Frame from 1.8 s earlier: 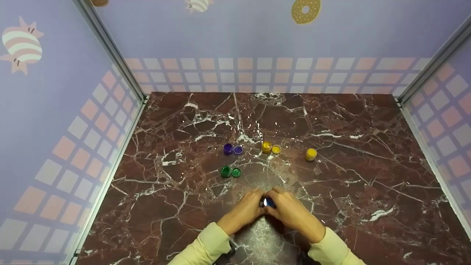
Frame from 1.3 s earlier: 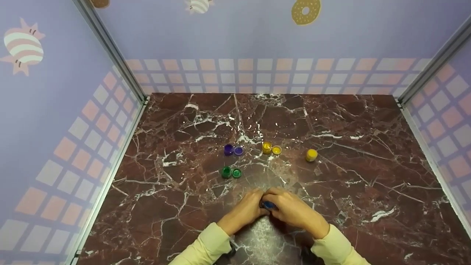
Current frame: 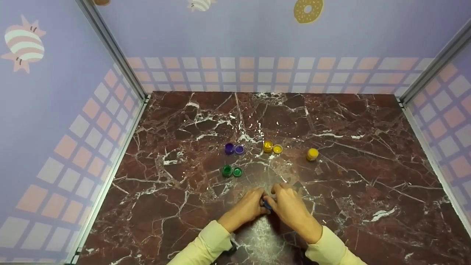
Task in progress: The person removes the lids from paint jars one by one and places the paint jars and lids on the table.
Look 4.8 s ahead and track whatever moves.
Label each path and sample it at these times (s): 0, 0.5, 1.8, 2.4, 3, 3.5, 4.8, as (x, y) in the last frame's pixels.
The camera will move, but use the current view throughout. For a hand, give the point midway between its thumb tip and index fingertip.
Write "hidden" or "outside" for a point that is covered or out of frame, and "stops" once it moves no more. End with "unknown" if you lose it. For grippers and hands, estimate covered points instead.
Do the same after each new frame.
right hand: (267, 191) (263, 197) (263, 203) (269, 189) (263, 196) (263, 200) (270, 187)

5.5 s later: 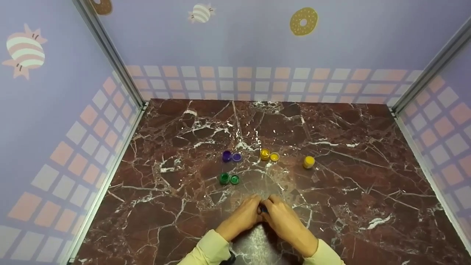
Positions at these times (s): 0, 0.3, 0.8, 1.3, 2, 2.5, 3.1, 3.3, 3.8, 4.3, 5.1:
blue paint jar lid: (264, 208) (264, 210) (265, 210) (266, 210) (267, 208) (266, 208) (263, 208) (263, 208) (265, 211) (268, 208) (274, 205)
right hand: (260, 207) (260, 208) (262, 210) (265, 201) (262, 201) (260, 205) (261, 206) (261, 207) (259, 208) (263, 205) (270, 203)

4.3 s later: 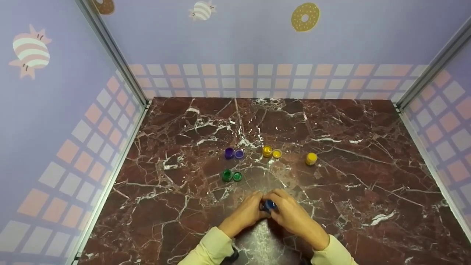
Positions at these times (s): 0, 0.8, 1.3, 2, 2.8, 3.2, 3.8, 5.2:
blue paint jar: (266, 208) (269, 207) (269, 207) (271, 203) (267, 186) (266, 178) stops
blue paint jar lid: (270, 204) (275, 201) (288, 199) (294, 197) (297, 194) (297, 191) (297, 186) hidden
left hand: (266, 204) (266, 205) (267, 204) (268, 200) (265, 184) (263, 176) stops
right hand: (265, 201) (271, 199) (284, 195) (291, 193) (295, 189) (295, 186) (295, 182) unknown

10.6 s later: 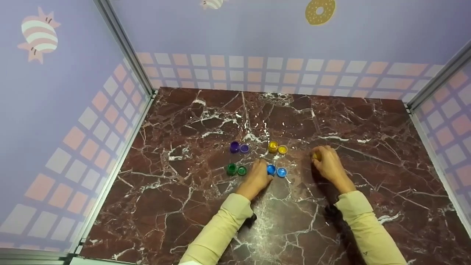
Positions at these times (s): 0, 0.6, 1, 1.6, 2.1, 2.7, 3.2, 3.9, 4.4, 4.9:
yellow paint jar: (316, 158) (316, 165) (313, 175) (307, 183) (300, 191) (287, 199) (276, 202) (273, 203) stops
yellow paint jar lid: (316, 155) (317, 162) (314, 172) (308, 180) (301, 188) (288, 197) (277, 200) stops
left hand: (266, 167) (266, 168) (267, 169) (265, 173) (268, 185) (275, 196) (273, 199) stops
right hand: (310, 153) (311, 160) (308, 169) (303, 179) (294, 187) (283, 194) (273, 197) (269, 198) (269, 202) (271, 203)

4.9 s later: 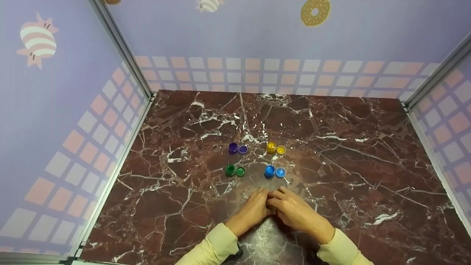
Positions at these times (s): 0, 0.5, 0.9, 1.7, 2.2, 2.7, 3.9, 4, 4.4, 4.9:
right hand: (270, 203) (278, 187) (273, 191) (268, 198) (267, 202) (268, 203) (268, 199) (268, 200) (269, 203) (273, 194)

